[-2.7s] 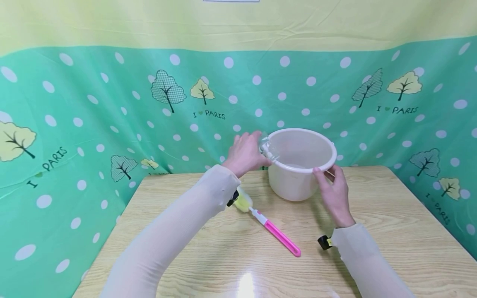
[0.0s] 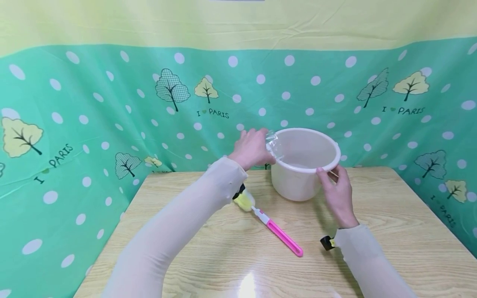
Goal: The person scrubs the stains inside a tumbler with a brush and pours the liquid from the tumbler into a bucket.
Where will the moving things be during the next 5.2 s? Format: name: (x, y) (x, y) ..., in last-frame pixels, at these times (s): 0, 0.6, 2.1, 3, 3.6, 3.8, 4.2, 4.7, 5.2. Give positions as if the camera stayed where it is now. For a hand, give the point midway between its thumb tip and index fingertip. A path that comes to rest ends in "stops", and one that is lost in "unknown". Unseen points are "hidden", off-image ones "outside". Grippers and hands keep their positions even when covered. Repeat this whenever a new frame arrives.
clear glass tumbler: (271, 147) (272, 146) (277, 146) (283, 146) (287, 146) (287, 147) (282, 146) (275, 147) (269, 149)

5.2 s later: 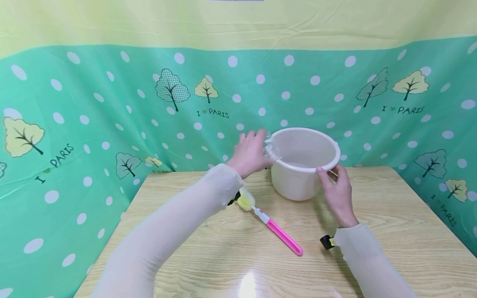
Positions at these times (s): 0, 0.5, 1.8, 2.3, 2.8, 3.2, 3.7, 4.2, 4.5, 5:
clear glass tumbler: (268, 148) (264, 150) (256, 158) (252, 163) (243, 167) (238, 170) (236, 172) (232, 176) (229, 178) (223, 180)
left hand: (268, 149) (264, 149) (254, 159) (250, 164) (241, 168) (235, 171) (233, 173) (228, 176) (225, 179) (219, 181)

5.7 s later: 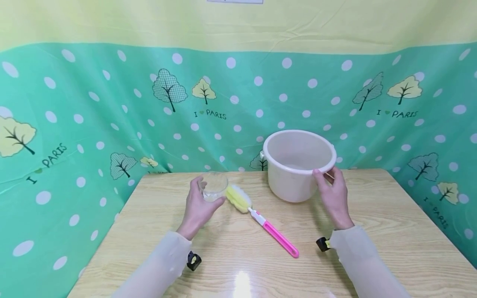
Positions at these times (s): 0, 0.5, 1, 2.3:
clear glass tumbler: (214, 187) (211, 191) (210, 195) (208, 201)
left hand: (209, 188) (206, 191) (205, 195) (204, 199)

